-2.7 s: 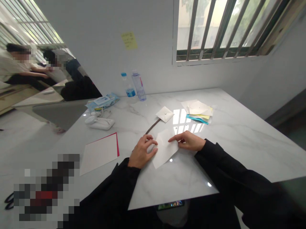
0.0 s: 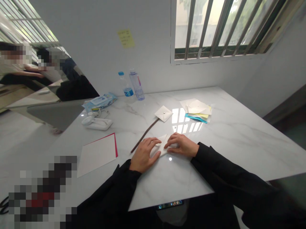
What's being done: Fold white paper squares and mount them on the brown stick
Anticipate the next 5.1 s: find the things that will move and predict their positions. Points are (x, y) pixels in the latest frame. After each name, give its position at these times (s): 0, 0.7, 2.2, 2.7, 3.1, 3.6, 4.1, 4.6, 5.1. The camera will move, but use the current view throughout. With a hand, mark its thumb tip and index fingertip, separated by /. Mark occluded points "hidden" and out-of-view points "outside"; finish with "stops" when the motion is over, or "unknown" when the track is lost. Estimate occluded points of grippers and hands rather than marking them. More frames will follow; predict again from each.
left hand: (159, 151)/(162, 144) (153, 139)/(157, 136) (155, 142)/(159, 142) (155, 146)/(161, 143) (158, 146)/(160, 143) (158, 147)/(160, 144) (159, 145)/(160, 143) (159, 145)/(162, 141) (161, 147)/(161, 144)

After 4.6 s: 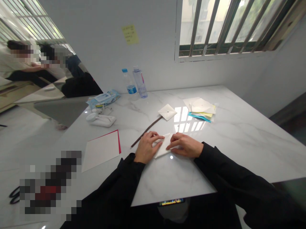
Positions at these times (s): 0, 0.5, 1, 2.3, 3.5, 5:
left hand: (161, 142)/(164, 139) (163, 144)/(164, 142) (163, 147)/(165, 141) (166, 151)/(164, 140) (164, 151)/(164, 139) (163, 150)/(163, 138)
right hand: (172, 150)/(166, 151) (171, 150)/(166, 150) (171, 150)/(165, 150) (170, 150)/(165, 149) (169, 150)/(165, 146) (169, 145)/(169, 131)

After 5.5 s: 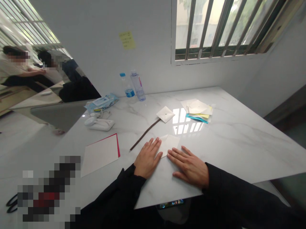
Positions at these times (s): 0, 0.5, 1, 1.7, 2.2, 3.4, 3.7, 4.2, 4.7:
white paper square: (165, 146) (165, 147) (165, 146) (165, 147) (166, 153) (168, 150) (170, 153) stops
left hand: (161, 152)/(162, 141) (161, 155)/(161, 142) (160, 154)/(162, 141) (160, 155)/(161, 145) (158, 155)/(162, 152) (157, 156)/(160, 141) (155, 156)/(158, 160) (157, 162)/(163, 158) (159, 161)/(161, 161)
right hand: (172, 176)/(166, 156) (173, 172)/(167, 155) (174, 170)/(167, 153) (175, 162)/(169, 151) (172, 151)/(168, 144) (178, 143)/(172, 134) (177, 142)/(179, 146) (177, 139)/(177, 142) (177, 140)/(175, 138)

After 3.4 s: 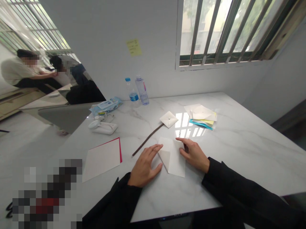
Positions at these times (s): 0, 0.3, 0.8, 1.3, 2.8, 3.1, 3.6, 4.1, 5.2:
left hand: (160, 163)/(164, 147) (158, 163)/(161, 167) (160, 169)/(166, 165) (162, 168)/(164, 169) (167, 158)/(166, 159) (172, 168)/(168, 159) (161, 154)/(168, 153) (161, 153)/(166, 151) (169, 165)/(167, 164)
right hand: (182, 149)/(175, 140) (181, 148)/(183, 152) (181, 145)/(181, 148) (181, 146)/(178, 144) (178, 155)/(176, 153) (178, 156)/(176, 154) (179, 159)/(175, 159) (176, 161)/(171, 156) (174, 159)/(175, 156)

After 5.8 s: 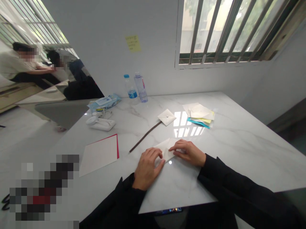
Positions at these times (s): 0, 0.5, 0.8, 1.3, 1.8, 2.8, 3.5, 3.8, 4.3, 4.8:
left hand: (163, 160)/(162, 160) (163, 160)/(167, 154) (163, 160)/(167, 158) (163, 160)/(168, 159) (163, 160)/(167, 159) (164, 160)/(167, 160) (164, 161)/(167, 159) (163, 161)/(167, 159) (160, 160)/(166, 160) (160, 152)/(167, 152)
right hand: (173, 153)/(169, 151) (173, 154)/(168, 152) (173, 155)/(168, 154) (173, 155)/(169, 154) (173, 155)/(169, 153) (179, 153)/(169, 153) (170, 158)/(167, 148) (177, 153)/(171, 148) (178, 156)/(173, 152) (174, 162)/(170, 157)

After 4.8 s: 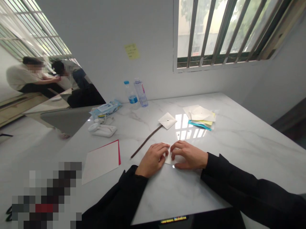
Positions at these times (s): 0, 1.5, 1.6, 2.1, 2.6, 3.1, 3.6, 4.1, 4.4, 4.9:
left hand: (161, 156)/(169, 156) (163, 145)/(172, 143) (162, 145)/(172, 141) (162, 146)/(172, 144) (161, 147)/(172, 143) (167, 150)/(169, 142) (167, 149)/(169, 141) (163, 155)/(168, 144) stops
right hand: (176, 166)/(172, 161) (176, 145)/(171, 144) (175, 144)/(171, 144) (178, 148)/(174, 149) (186, 153)/(181, 156) (184, 145)/(180, 148) (171, 160)/(165, 161) (173, 161)/(166, 161) (173, 161)/(164, 161) (183, 167)/(175, 165)

